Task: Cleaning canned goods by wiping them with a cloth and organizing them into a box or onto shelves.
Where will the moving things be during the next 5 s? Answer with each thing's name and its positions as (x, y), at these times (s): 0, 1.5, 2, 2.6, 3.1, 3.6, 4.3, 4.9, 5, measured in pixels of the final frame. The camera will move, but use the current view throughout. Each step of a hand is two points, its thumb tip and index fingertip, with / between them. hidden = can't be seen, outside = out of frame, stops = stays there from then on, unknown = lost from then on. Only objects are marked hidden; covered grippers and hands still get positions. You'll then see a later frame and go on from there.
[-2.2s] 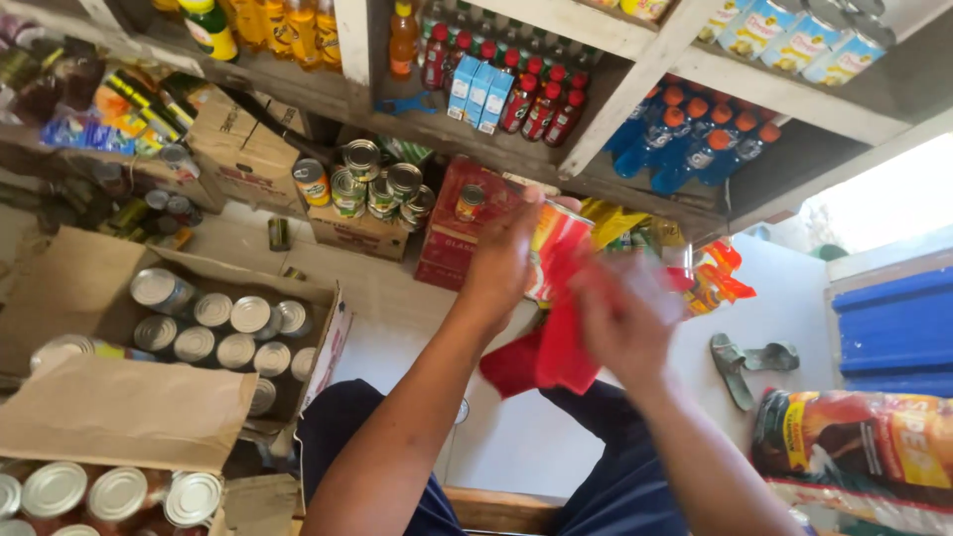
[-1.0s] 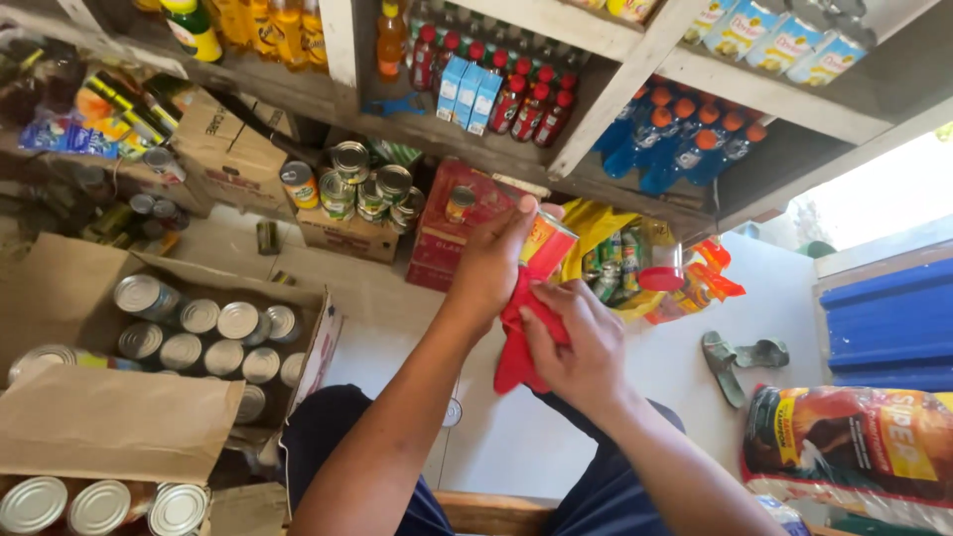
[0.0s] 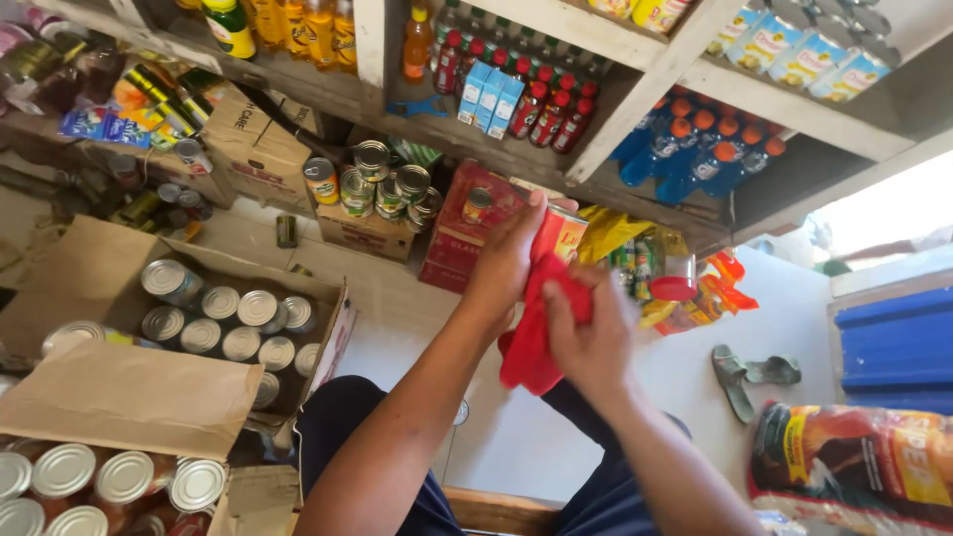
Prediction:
red and yellow Lucky 7 can: (557, 243) (556, 237) (545, 244) (535, 232) (534, 242) (518, 240) (514, 221) (533, 223) (532, 221)
red cloth: (541, 328) (541, 308) (535, 320) (541, 300) (540, 312) (536, 309) (549, 304) stops
left hand: (544, 198)/(574, 207) (539, 195)/(573, 197) (518, 191)/(556, 190) (492, 182)/(545, 181) (511, 202)/(541, 190) (463, 185)/(541, 194) (465, 188)/(522, 202) (492, 186)/(550, 212) (499, 185)/(549, 214)
right hand: (549, 278)/(568, 272) (565, 257)/(569, 273) (580, 259)/(570, 278) (580, 243)/(569, 263) (575, 252)/(570, 281) (571, 253)/(568, 282) (562, 274)/(573, 255) (545, 261)/(559, 253) (547, 256)/(562, 250)

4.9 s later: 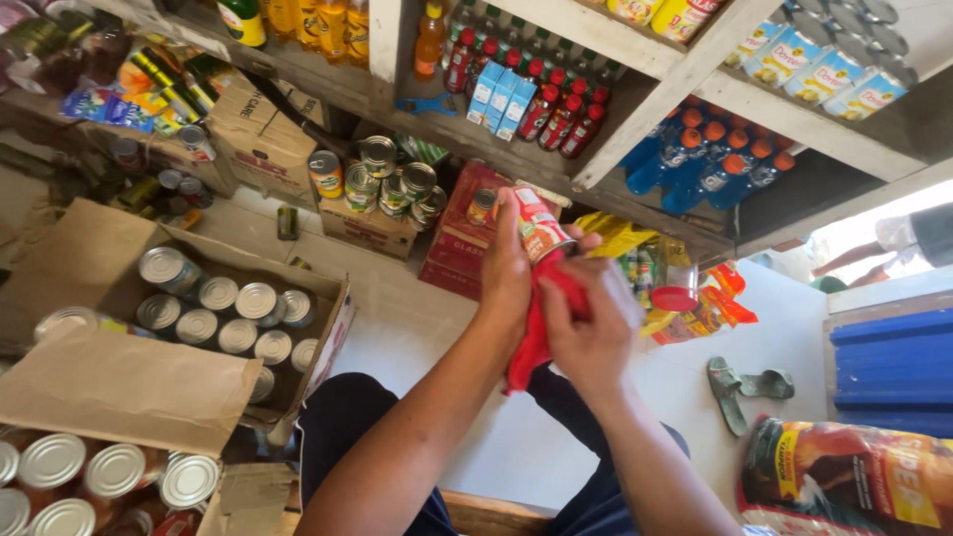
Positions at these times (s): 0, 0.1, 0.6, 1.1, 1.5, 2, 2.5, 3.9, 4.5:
red and yellow Lucky 7 can: (539, 228) (539, 226) (539, 222) (544, 220) (539, 224) (529, 219) (520, 221) (538, 231) (538, 231)
red cloth: (546, 316) (549, 309) (535, 325) (539, 311) (540, 319) (546, 322) (542, 309) (535, 329) (527, 332)
left hand: (500, 189)/(557, 217) (507, 188)/(555, 219) (519, 176)/(548, 216) (517, 183)/(549, 230) (511, 182)/(546, 225) (480, 177)/(552, 216) (468, 182)/(535, 211) (511, 188)/(513, 208) (525, 187)/(525, 206)
right hand: (552, 268)/(566, 261) (554, 263)/(570, 258) (551, 265)/(563, 253) (551, 265)/(559, 249) (556, 266)/(558, 250) (563, 283)/(566, 263) (532, 299)/(534, 275) (546, 267)/(552, 262) (537, 277)/(543, 271)

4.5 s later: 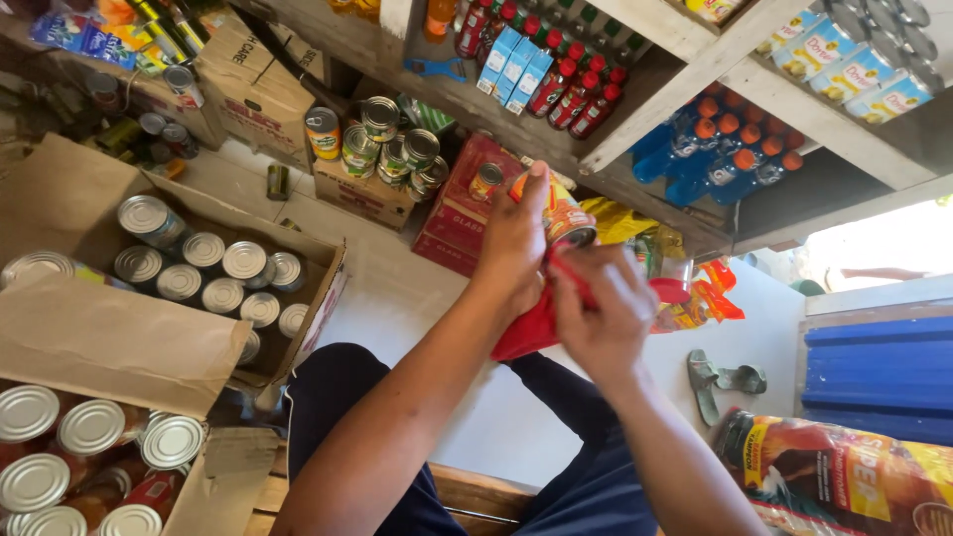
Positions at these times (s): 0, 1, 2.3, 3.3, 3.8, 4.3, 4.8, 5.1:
red and yellow Lucky 7 can: (558, 211) (569, 220) (577, 235) (588, 251) (566, 277) (555, 282) (574, 289) (533, 276)
red cloth: (542, 316) (565, 320) (641, 271) (627, 291) (639, 301) (665, 288) (670, 296) (625, 294)
left hand: (553, 162)/(545, 184) (553, 166)/(552, 181) (581, 176)/(590, 196) (628, 220)/(622, 202) (616, 242)/(606, 225) (620, 264)/(602, 201) (603, 304)/(605, 279) (586, 260)/(585, 243)
right hand: (558, 259)/(565, 253) (576, 260)/(584, 258) (707, 237)/(710, 232) (661, 272)/(669, 248) (703, 246)/(686, 238) (745, 240)/(721, 234) (776, 236)/(754, 231) (699, 259)/(712, 241)

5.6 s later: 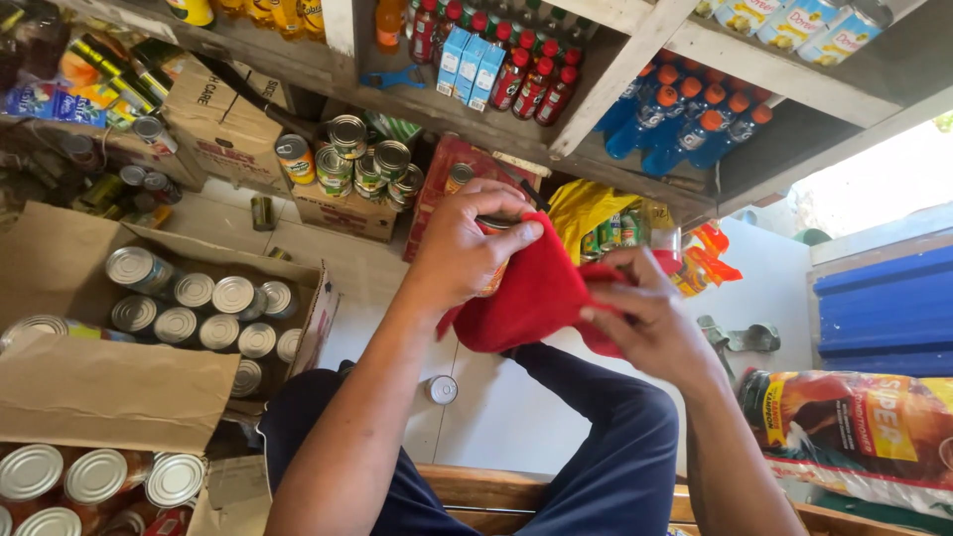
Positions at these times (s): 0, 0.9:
red and yellow Lucky 7 can: (491, 253) (532, 291)
red cloth: (533, 292) (609, 310)
left hand: (542, 234)/(537, 218) (585, 292)/(592, 254)
right hand: (586, 311)/(584, 295) (673, 286)/(679, 251)

